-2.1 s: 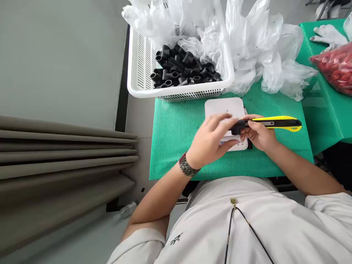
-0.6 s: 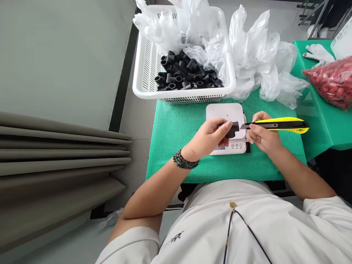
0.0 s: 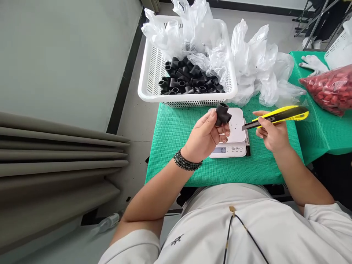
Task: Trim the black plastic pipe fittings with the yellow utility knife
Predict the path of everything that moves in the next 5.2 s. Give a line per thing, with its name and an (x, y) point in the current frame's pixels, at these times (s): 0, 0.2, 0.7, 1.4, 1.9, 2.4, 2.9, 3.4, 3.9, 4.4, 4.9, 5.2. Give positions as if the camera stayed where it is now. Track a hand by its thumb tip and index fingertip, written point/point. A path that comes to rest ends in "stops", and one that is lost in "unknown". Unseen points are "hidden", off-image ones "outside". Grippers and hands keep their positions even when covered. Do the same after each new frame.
black plastic tee pipe fitting: (222, 114) (221, 111) (217, 112) (225, 122) (225, 120) (227, 124) (226, 123) (227, 125) (226, 124) (226, 125) (223, 121) (223, 121)
yellow and black utility knife: (278, 117) (278, 117) (264, 129) (251, 127) (252, 128) (253, 126) (250, 128) (251, 129) (248, 126) (248, 126) (248, 128) (247, 129)
left hand: (221, 107)/(224, 117) (223, 107)/(221, 113) (220, 110)/(218, 109) (227, 126)/(228, 118) (226, 124)/(227, 117) (231, 127)/(232, 123) (230, 126)/(231, 122) (231, 128)/(233, 124) (228, 127)/(226, 123) (228, 127)/(226, 122) (227, 123)/(225, 116) (227, 123)/(225, 114)
right hand: (257, 117)/(255, 115) (261, 118)/(261, 112) (281, 152)/(262, 116) (247, 136)/(243, 119) (249, 135)/(244, 119) (250, 135)/(247, 119) (247, 137)/(243, 122) (247, 136)/(243, 121) (246, 136)/(243, 121) (245, 136)/(242, 121) stops

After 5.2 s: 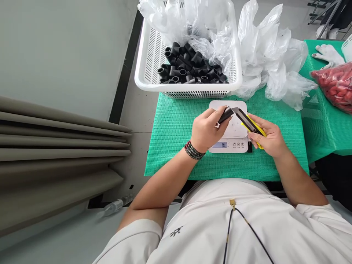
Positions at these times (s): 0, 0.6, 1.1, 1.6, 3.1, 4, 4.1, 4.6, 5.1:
yellow and black utility knife: (251, 125) (251, 125) (250, 124) (253, 123) (252, 125) (254, 122) (257, 121) (263, 117) (256, 121)
left hand: (229, 117)/(227, 108) (228, 117)/(227, 108) (229, 117)/(227, 108) (229, 117)/(226, 110) (232, 117)/(228, 112) (231, 111)/(223, 117) (230, 111)/(223, 117) (230, 117)/(228, 109) (225, 117)/(229, 119)
right hand: (246, 134)/(242, 117) (248, 133)/(245, 116) (247, 133)/(244, 116) (249, 131)/(248, 114) (251, 131)/(247, 117) (252, 129)/(257, 119) (252, 129)/(256, 118) (257, 125)/(263, 116) (253, 128)/(256, 119)

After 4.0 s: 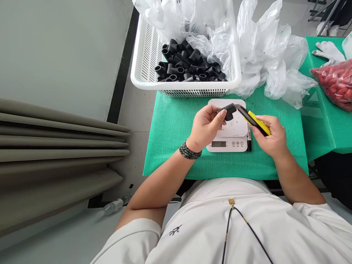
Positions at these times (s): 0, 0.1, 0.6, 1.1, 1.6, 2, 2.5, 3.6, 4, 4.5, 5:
black plastic tee pipe fitting: (228, 111) (227, 111) (228, 109) (228, 110) (230, 112) (230, 110) (227, 109) (227, 110) (227, 111) (225, 112) (218, 111)
yellow and black utility knife: (254, 121) (257, 120) (263, 115) (255, 120) (255, 119) (255, 119) (257, 118) (253, 120) (253, 122) (252, 124) (248, 127)
left hand: (229, 110)/(222, 116) (229, 110)/(222, 115) (229, 116)/(227, 108) (223, 116)/(228, 118) (225, 118)/(230, 120) (227, 117)/(227, 116) (228, 117)/(222, 111) (224, 113)/(218, 107) (225, 114)/(220, 104) (226, 116)/(223, 106) (217, 108)/(224, 105)
right hand: (251, 128)/(256, 117) (251, 128)/(256, 117) (256, 124)/(262, 114) (253, 127)/(255, 118) (252, 127)/(253, 117) (253, 126)/(255, 117) (253, 126)/(256, 117) (252, 127)/(254, 118) (251, 129)/(252, 120) (251, 132)/(251, 121) (247, 134)/(247, 125)

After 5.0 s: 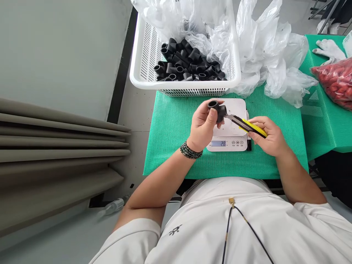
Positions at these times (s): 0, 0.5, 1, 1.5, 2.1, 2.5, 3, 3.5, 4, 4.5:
black plastic tee pipe fitting: (218, 111) (222, 113) (223, 116) (224, 117) (226, 120) (225, 118) (224, 116) (224, 112) (225, 115) (225, 117)
yellow and black utility knife: (248, 126) (249, 125) (249, 125) (249, 125) (253, 124) (257, 119) (254, 123) (254, 122) (254, 124) (252, 127)
left hand: (216, 108)/(224, 104) (230, 116)/(233, 107) (234, 118)/(236, 113) (236, 119)/(236, 116) (237, 123)/(230, 126) (236, 122)/(231, 119) (231, 120)/(231, 108) (227, 119)/(229, 104) (231, 122)/(231, 111) (230, 123)/(231, 112)
right hand: (247, 133)/(247, 124) (248, 132)/(249, 121) (247, 133)/(248, 122) (247, 132)/(248, 120) (251, 132)/(253, 120) (253, 129)/(256, 117) (251, 131)/(254, 118) (251, 130)/(254, 119) (252, 130)/(253, 121) (253, 132)/(251, 125)

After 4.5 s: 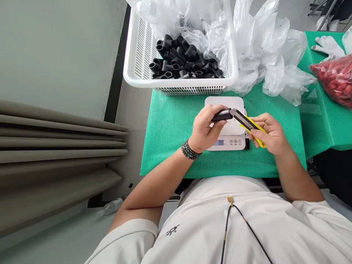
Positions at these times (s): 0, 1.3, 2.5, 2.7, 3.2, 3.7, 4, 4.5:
black plastic tee pipe fitting: (222, 115) (222, 116) (211, 118) stops
yellow and black utility knife: (250, 126) (250, 128) (245, 126) (245, 126) (244, 126) (242, 128) (240, 131) (239, 133)
left hand: (228, 122)/(229, 111) (227, 123)/(227, 110) (215, 108)/(214, 114) (215, 108)/(213, 115) (215, 105)/(210, 114) (213, 104)/(209, 114) (212, 104)/(207, 115) (209, 105)/(205, 116)
right hand: (250, 131)/(249, 123) (252, 131)/(250, 125) (246, 133)/(243, 125) (245, 133)/(242, 124) (244, 131)/(240, 124) (242, 133)/(239, 127) (242, 134)/(240, 129) (241, 135)/(240, 131)

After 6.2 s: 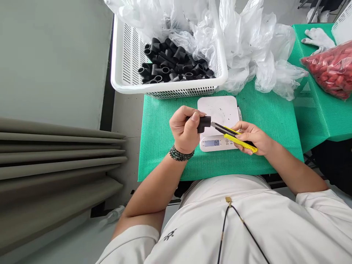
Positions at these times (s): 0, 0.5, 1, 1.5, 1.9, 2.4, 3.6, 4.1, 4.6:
black plastic tee pipe fitting: (203, 122) (201, 121) (208, 121) (206, 107) (211, 108) (218, 112) (225, 126) (227, 129) (229, 135)
yellow and black utility knife: (235, 136) (242, 130) (245, 120) (248, 114) (259, 115) (273, 114) (266, 132) (268, 135) (271, 132)
left hand: (197, 112)/(199, 119) (197, 108)/(200, 117) (213, 117)/(213, 119) (205, 108)/(209, 103) (212, 111)/(213, 101) (220, 120)/(218, 107) (229, 131)/(232, 121) (231, 134)/(234, 125) (237, 143)/(232, 132)
right hand: (235, 137)/(233, 132) (244, 131)/(239, 124) (244, 121)/(245, 115) (248, 119)/(246, 101) (273, 104)/(245, 109) (285, 113)/(262, 113) (244, 133)/(241, 125) (237, 132)/(233, 125) (239, 131)/(233, 129)

